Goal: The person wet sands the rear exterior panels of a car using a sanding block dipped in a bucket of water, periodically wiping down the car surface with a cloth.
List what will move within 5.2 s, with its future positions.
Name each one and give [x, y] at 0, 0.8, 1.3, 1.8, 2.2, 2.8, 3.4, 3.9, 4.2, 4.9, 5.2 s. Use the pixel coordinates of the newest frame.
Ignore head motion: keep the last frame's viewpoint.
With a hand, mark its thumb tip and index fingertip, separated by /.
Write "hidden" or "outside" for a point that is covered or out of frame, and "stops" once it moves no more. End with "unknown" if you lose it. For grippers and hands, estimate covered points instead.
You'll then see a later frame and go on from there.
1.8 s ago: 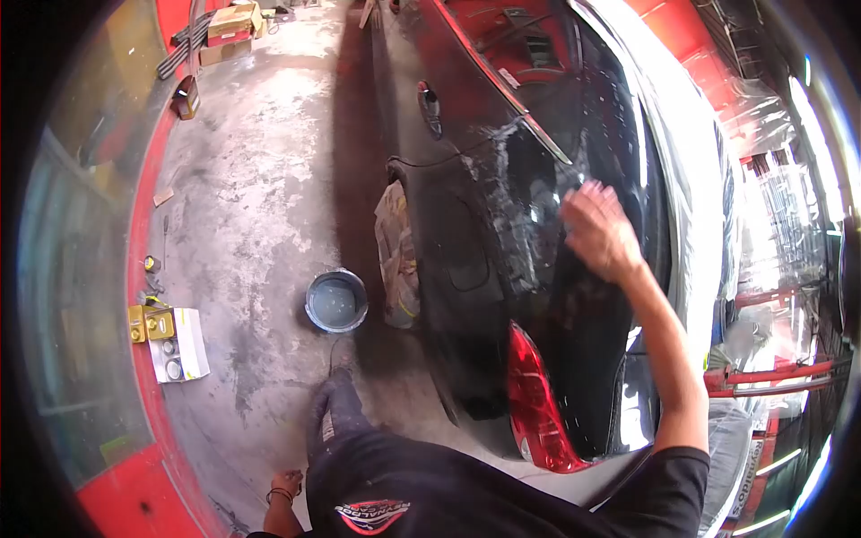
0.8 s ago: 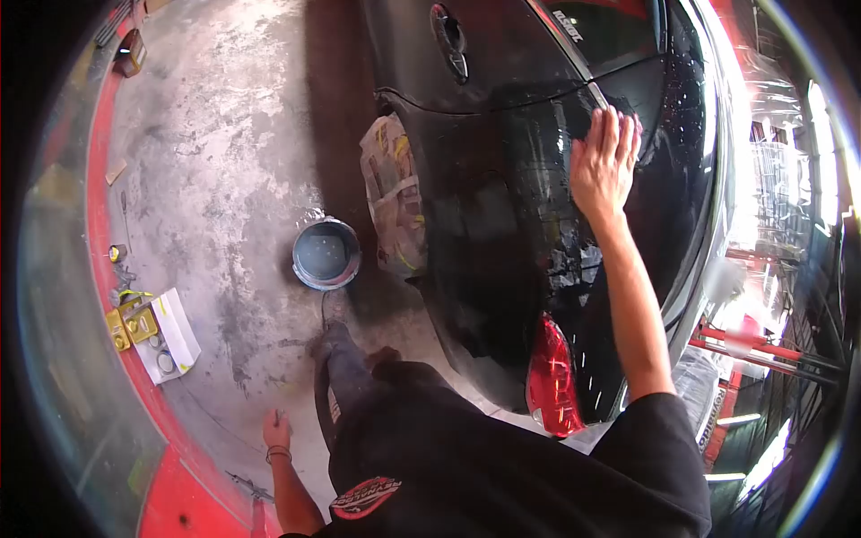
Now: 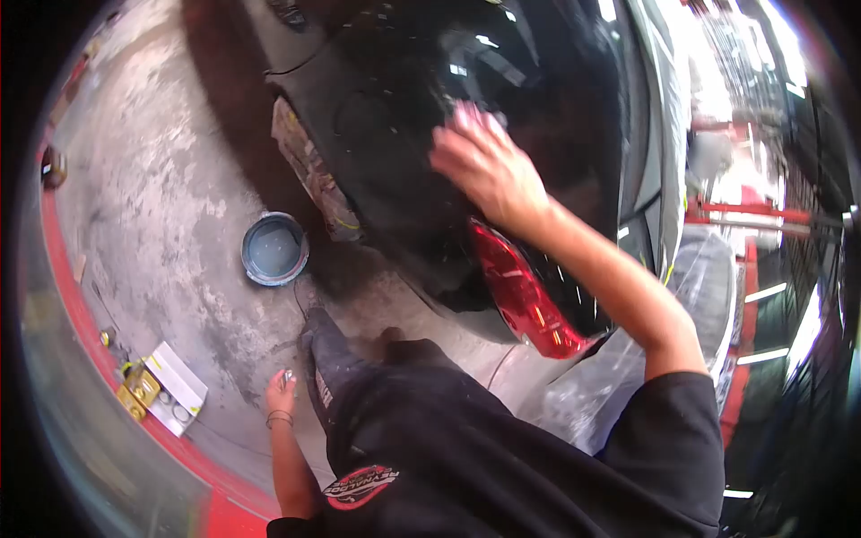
pink cloth: [471, 118] [590, 280] [610, 152] [588, 121] [569, 98] [564, 84] [574, 83] [579, 64] [610, 66] [623, 272] [623, 272]
blue and yellow sanding block: [287, 379] [431, 313] [532, 182] [529, 132] [452, 23] outside [516, 32] outside [548, 1] [364, 238] hidden
left hand: [292, 378]/[283, 369] [444, 316]/[430, 296] [539, 204]/[551, 177] [532, 156]/[542, 131] [460, 32]/[448, 3] outside [520, 44]/[506, 14] outside [552, 17]/outside [372, 245]/[368, 219] [346, 323]/[337, 309]
right hand: [466, 179]/[441, 155] [581, 320]/[572, 315] [596, 186]/[592, 168] [565, 99]/[566, 77] [563, 100]/[550, 69] [575, 96]/[563, 71] [582, 89]/[573, 63] [589, 80]/[588, 53] [613, 87]/[623, 68] [617, 333]/[637, 324] [441, 440]/[439, 443]

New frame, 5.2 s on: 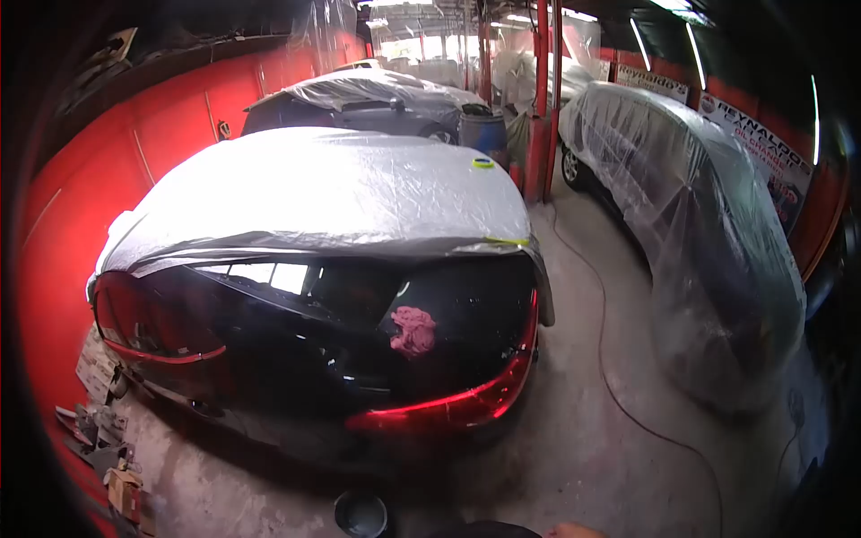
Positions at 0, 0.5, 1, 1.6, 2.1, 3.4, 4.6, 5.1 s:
pink cloth: [413, 331] [413, 331] [413, 331] [413, 331] [413, 331] hidden [445, 289] [426, 286]
blue and yellow sanding block: hidden hidden hidden hidden hidden [328, 335] [367, 336] [371, 359]
left hand: [386, 516]/[379, 513] [392, 524]/[390, 522] outside [369, 528]/[368, 529] [412, 537]/outside [344, 339]/[328, 328] [381, 337]/[368, 330] [382, 359]/[363, 357]
right hand: [551, 522]/[557, 523] [499, 495]/[499, 497] [465, 511]/[455, 517] outside [709, 464]/[695, 476] [300, 326]/[303, 318] [440, 295]/[436, 285] [418, 295]/[416, 284]

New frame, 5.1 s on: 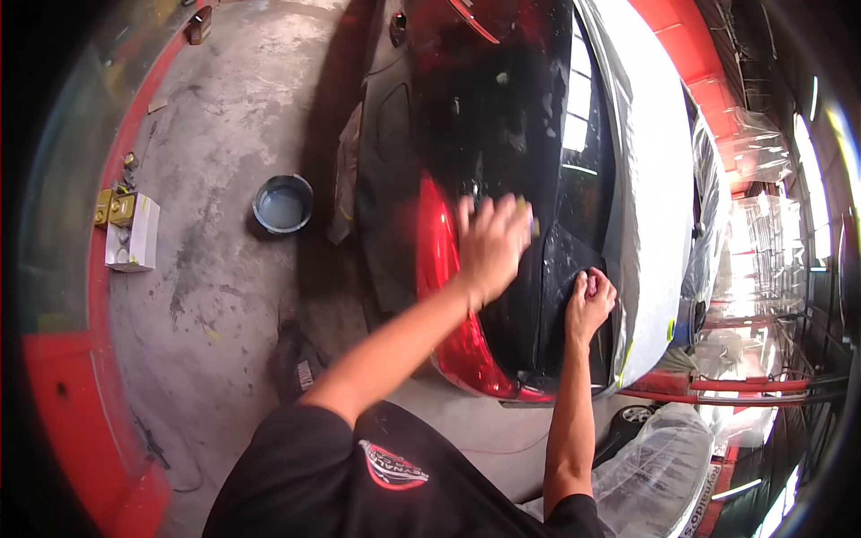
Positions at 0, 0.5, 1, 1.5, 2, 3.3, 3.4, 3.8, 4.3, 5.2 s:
pink cloth: [592, 284] [589, 282] [591, 286] [459, 233] [179, 38] [578, 26] [580, 15] [575, 7] stops
blue and yellow sanding block: [525, 221] [487, 195] [464, 129] [338, 182] [199, 14] [524, 59] [536, 68] [550, 70] [542, 45] [562, 119]
left hand: [525, 234]/[527, 211] [488, 215]/[494, 189] [466, 142]/[465, 122] [334, 182]/[347, 163] [187, 6]/outside [579, 32]/[571, 36] [583, 23]/[577, 24] [571, 6]/[573, 9] [573, 7]/[574, 10] outside/[575, 4]
right hand: [584, 275]/[595, 271] [583, 274]/[592, 270] [585, 276]/[592, 272] [482, 217]/[481, 212] [230, 19]/[197, 17] [514, 57]/[527, 54] [529, 66]/[541, 65] [544, 65]/[555, 73] [533, 41]/[544, 47] [560, 111]/[568, 129]

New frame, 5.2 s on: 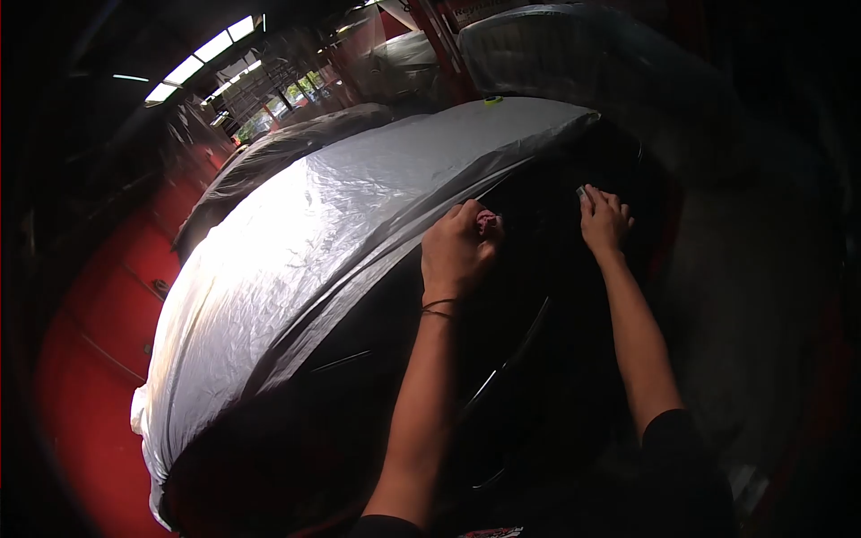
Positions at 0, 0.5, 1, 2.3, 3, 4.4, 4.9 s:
pink cloth: [486, 223] [484, 225] [484, 224] hidden hidden [455, 225] [457, 229]
blue and yellow sanding block: [585, 196] [554, 208] [578, 234] [564, 288] [556, 261] [630, 199] [584, 197]
left hand: [495, 214]/[478, 221] [495, 218]/[481, 223] [501, 218]/[487, 221] [491, 215]/[486, 223] [492, 210]/[489, 220] [473, 221]/[468, 220] [472, 222]/[467, 221]
right hand: [584, 199]/[588, 189] [565, 207]/[570, 194] [571, 249]/[576, 230] [560, 305]/[554, 290] [553, 280]/[551, 259] [623, 200]/[630, 193] [583, 205]/[584, 199]

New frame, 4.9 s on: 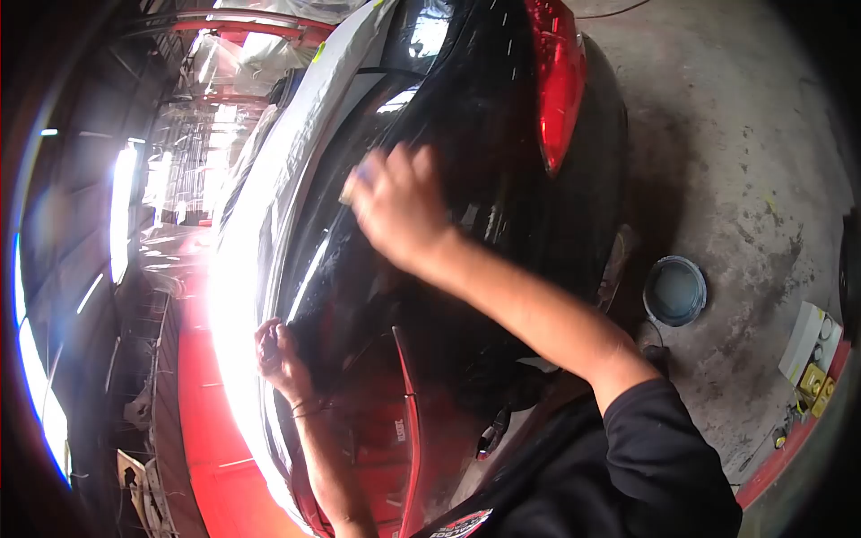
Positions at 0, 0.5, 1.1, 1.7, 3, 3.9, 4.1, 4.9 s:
pink cloth: [270, 347] [269, 348] [269, 346] [302, 312] [393, 149] stops
blue and yellow sanding block: [359, 182] [472, 192] [469, 102] [454, 97] [433, 80] [402, 110] [426, 71] [453, 89]
left hand: [277, 327]/[278, 322] [278, 329]/[275, 324] [280, 327]/[280, 322] [312, 288]/[319, 292] [389, 156]/[368, 140] [377, 150]/[368, 146] stops
right hand: [362, 194]/[363, 181] [467, 211]/[456, 183] [468, 117]/[461, 94] [452, 113]/[447, 90] [433, 91]/[428, 71] [412, 127]/[396, 107] [430, 83]/[419, 66] [459, 111]/[441, 90]

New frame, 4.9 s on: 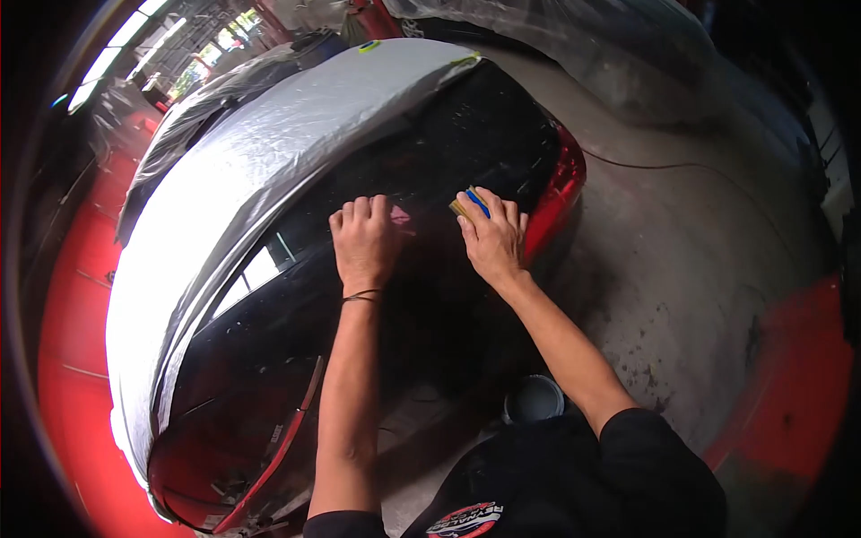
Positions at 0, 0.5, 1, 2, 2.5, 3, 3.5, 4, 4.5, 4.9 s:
pink cloth: [398, 218] [398, 218] [400, 218] [398, 217] [394, 220] [395, 221] [396, 220] [396, 219] [399, 216] [356, 204]
blue and yellow sanding block: [470, 204] [454, 182] [512, 157] [513, 159] [541, 127] [541, 125] [509, 152] [441, 180] [464, 190] [453, 191]
left hand: [386, 220]/[384, 206] [388, 217]/[386, 206] [388, 219]/[383, 211] [387, 216]/[385, 206] [388, 218]/[386, 201] [385, 221]/[384, 203] [387, 223]/[384, 201] [391, 225]/[388, 202] [394, 223]/[387, 204] [363, 205]/[370, 191]
right hand: [462, 223]/[461, 199] [443, 195]/[446, 175] [509, 170]/[511, 150] [516, 176]/[506, 157] [540, 140]/[535, 123] [535, 132]/[533, 119] [504, 161]/[504, 147] [430, 191]/[438, 175] [460, 207]/[461, 184] [449, 199]/[457, 180]

